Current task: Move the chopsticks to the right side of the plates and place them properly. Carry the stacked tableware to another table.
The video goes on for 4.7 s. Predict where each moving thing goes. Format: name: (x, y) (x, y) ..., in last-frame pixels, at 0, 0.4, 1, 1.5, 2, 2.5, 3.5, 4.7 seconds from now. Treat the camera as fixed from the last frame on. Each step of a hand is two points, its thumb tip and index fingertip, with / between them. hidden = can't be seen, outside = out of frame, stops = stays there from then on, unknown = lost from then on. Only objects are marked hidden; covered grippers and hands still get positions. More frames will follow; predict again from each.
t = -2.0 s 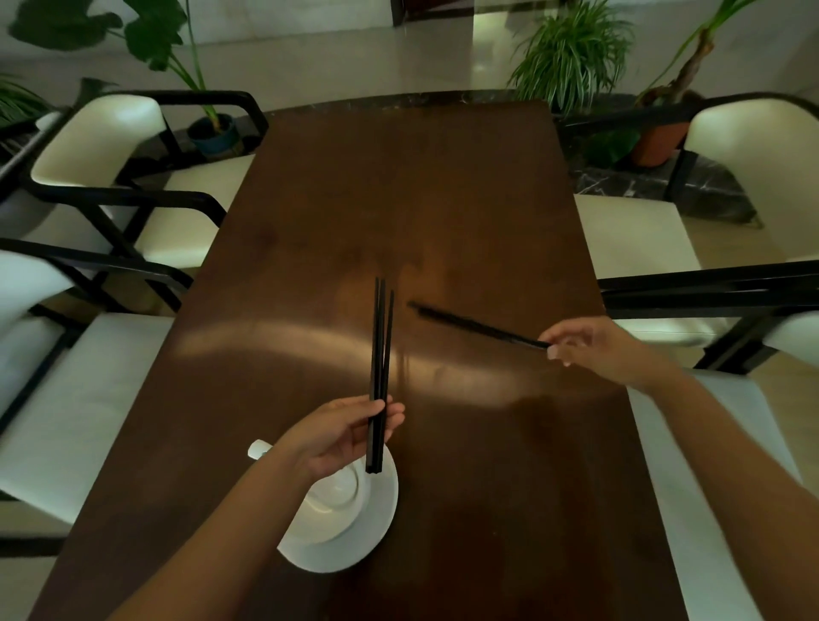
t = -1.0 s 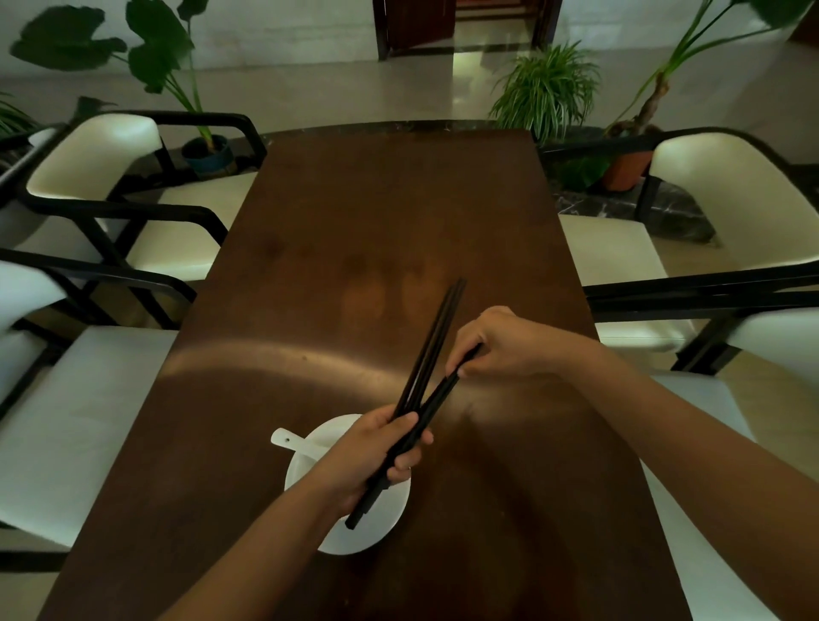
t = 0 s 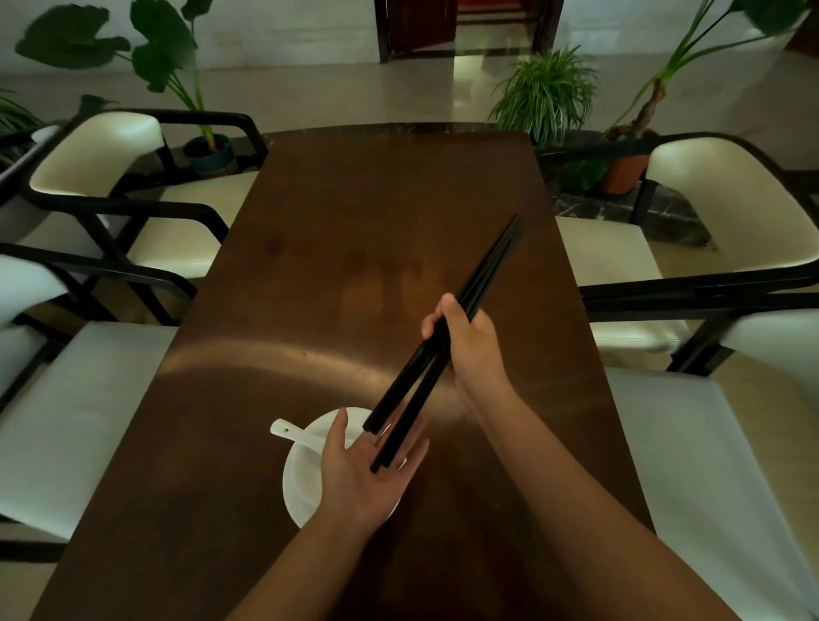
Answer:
bundle of black chopsticks: (440, 343) (449, 319) (440, 372) (406, 483) (388, 479) (383, 481) (383, 478) (489, 533)
white ceramic spoon stack: (315, 443) (315, 443) (315, 443) (315, 443) (315, 443) (315, 443) (315, 443) (419, 477)
stack of small white bowls: (330, 464) (330, 464) (330, 464) (330, 464) (330, 464) (330, 464) (330, 464) (436, 508)
stack of white plates: (340, 472) (340, 472) (340, 472) (340, 472) (340, 472) (340, 472) (340, 472) (432, 513)
left hand: (352, 404)/(405, 403) (380, 378)/(395, 364) (390, 445)/(415, 449) (355, 553)/(373, 552) (333, 557)/(346, 550) (332, 554)/(350, 553) (276, 465)/(274, 440) (386, 478)/(402, 448)
right hand: (439, 295)/(430, 318) (421, 296)/(401, 305) (448, 310)/(444, 331) (413, 434)/(416, 441) (397, 427)/(401, 429) (400, 422)/(393, 432) (402, 488)/(424, 459) (493, 572)/(509, 528)

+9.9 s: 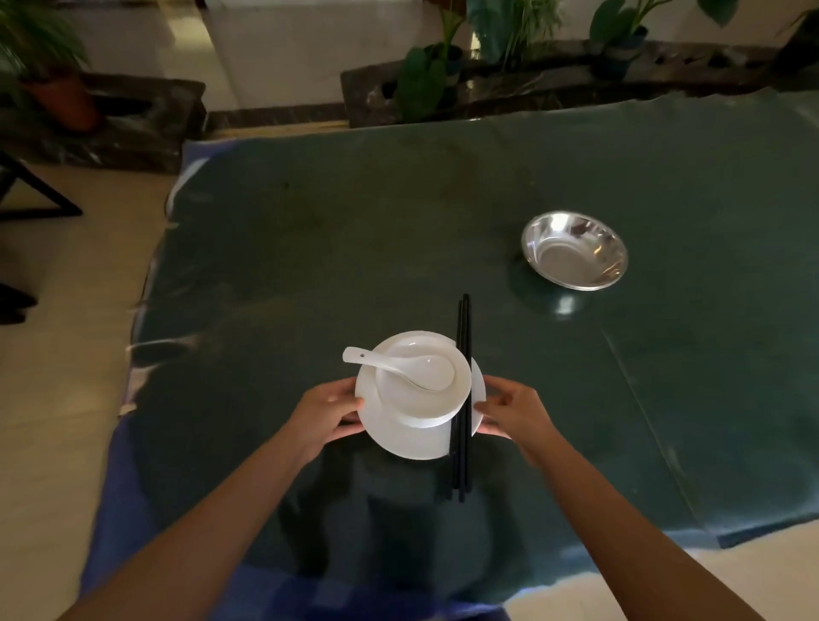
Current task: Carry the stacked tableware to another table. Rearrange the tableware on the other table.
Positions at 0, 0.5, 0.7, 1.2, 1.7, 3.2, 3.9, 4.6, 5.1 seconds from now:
bundle of black chopsticks: (462, 397) (459, 376) (459, 374) (462, 378) (465, 373) (241, 309) (232, 308) stops
left hand: (362, 405)/(374, 379) (373, 388)/(375, 370) (337, 377)/(344, 388) (442, 441)/(462, 446) (477, 432)/(501, 425) (234, 361)/(227, 361) (237, 371)/(215, 334) (241, 372)/(215, 340) (246, 365)/(226, 339)
right hand: (476, 412)/(467, 378) (469, 391)/(461, 366) (482, 359)/(479, 358) (447, 310)/(446, 314) (439, 309)/(434, 309) (247, 257)/(252, 250) (236, 265)/(251, 254) (236, 280)/(241, 253) (289, 261)/(289, 255)

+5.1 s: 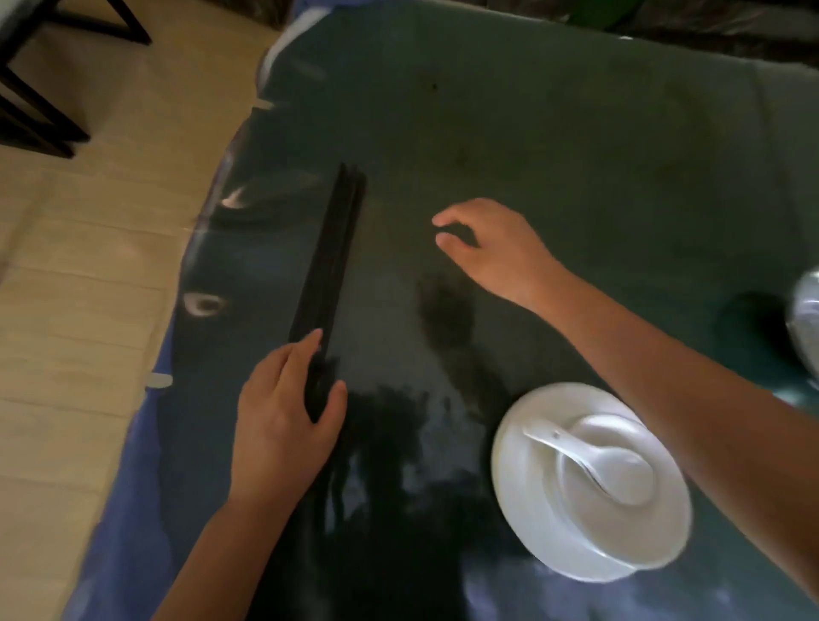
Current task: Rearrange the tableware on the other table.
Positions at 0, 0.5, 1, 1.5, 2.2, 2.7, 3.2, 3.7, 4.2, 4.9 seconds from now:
white ceramic spoon stack: (592, 457) (592, 457) (577, 462) (550, 384) (432, 257) (435, 264) stops
stack of small white bowls: (622, 490) (622, 490) (622, 490) (622, 490) (622, 490) (622, 490) (622, 490) (609, 482) (601, 327) (567, 280)
left hand: (337, 384)/(316, 335) (578, 447)/(569, 384) (549, 448)/(559, 459) (481, 394)/(506, 388) (420, 298)/(427, 286) (427, 300)/(412, 283) (612, 583)/(620, 480) (568, 551)/(575, 478) (561, 384)/(554, 328) (533, 336)/(535, 270)
right hand: (438, 235)/(434, 221) (663, 463)/(642, 425) (630, 466)/(598, 447) (612, 353)/(605, 348) (444, 204)/(437, 207) (457, 207)/(462, 207) (672, 504)/(664, 443) (656, 511)/(649, 465) (656, 355)/(645, 312) (610, 321)/(620, 276)

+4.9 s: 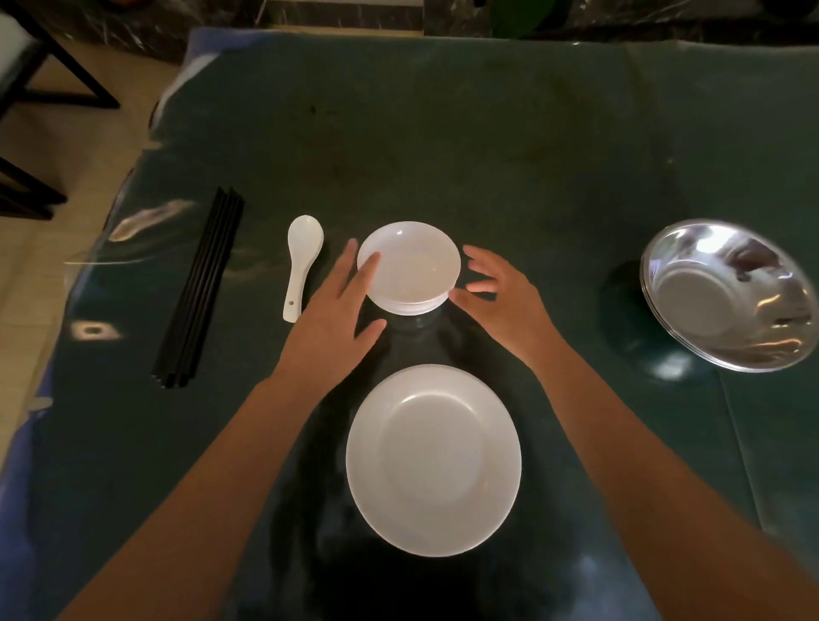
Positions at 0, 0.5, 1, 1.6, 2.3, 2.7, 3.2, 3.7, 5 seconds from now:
stack of small white bowls: (409, 266) (409, 266) (409, 266) (409, 266) (409, 266) (409, 266) (409, 266) (409, 266) (388, 260)
stack of white plates: (434, 460) (433, 458) (467, 436) (537, 340) (540, 338) (537, 314) (531, 278) (532, 276) (527, 264)
left hand: (380, 322)/(369, 260) (355, 450)/(366, 433) (391, 423)/(404, 402) (477, 335)/(482, 332) (506, 413)/(525, 391) (497, 387)/(515, 365) (513, 340)/(517, 315) (532, 335)/(536, 299) (362, 271)/(354, 234)
right hand: (452, 300)/(465, 257) (507, 476)/(496, 445) (544, 455)/(538, 427) (607, 356)/(594, 333) (582, 400)/(575, 386) (574, 382)/(571, 369) (569, 346)/(571, 329) (559, 333)/(557, 312) (436, 265)/(423, 261)

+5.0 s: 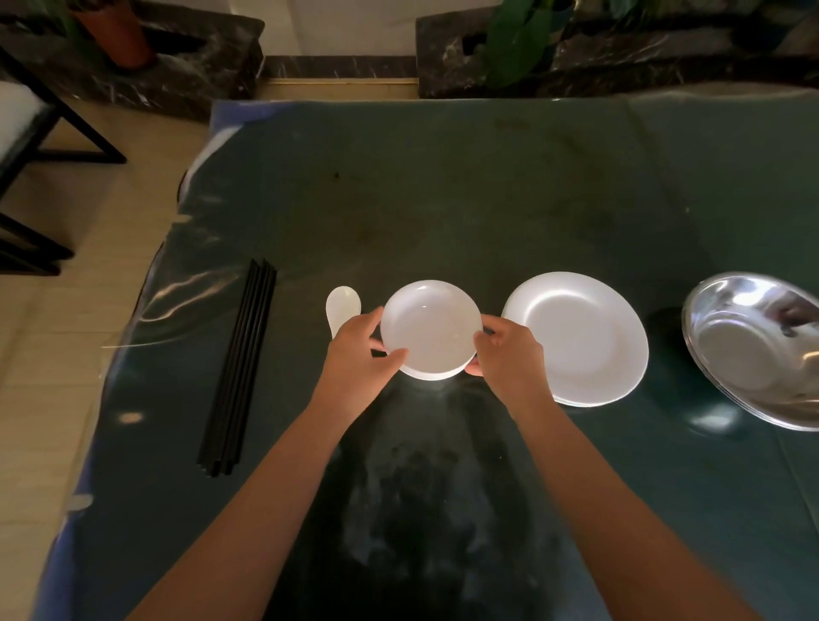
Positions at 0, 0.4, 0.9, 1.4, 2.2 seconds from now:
bundle of black chopsticks: (239, 366) (239, 366) (239, 366) (239, 366) (249, 352)
white ceramic spoon stack: (343, 323) (343, 323) (341, 338) (328, 340) (328, 340)
left hand: (409, 345)/(398, 307) (336, 414)/(336, 366) (337, 406)/(342, 384) (297, 420)/(295, 371) (254, 460)/(268, 402)
right hand: (482, 334)/(466, 328) (430, 266)/(430, 244) (352, 289)/(338, 289) (327, 270)/(326, 259) (263, 255)/(256, 259)

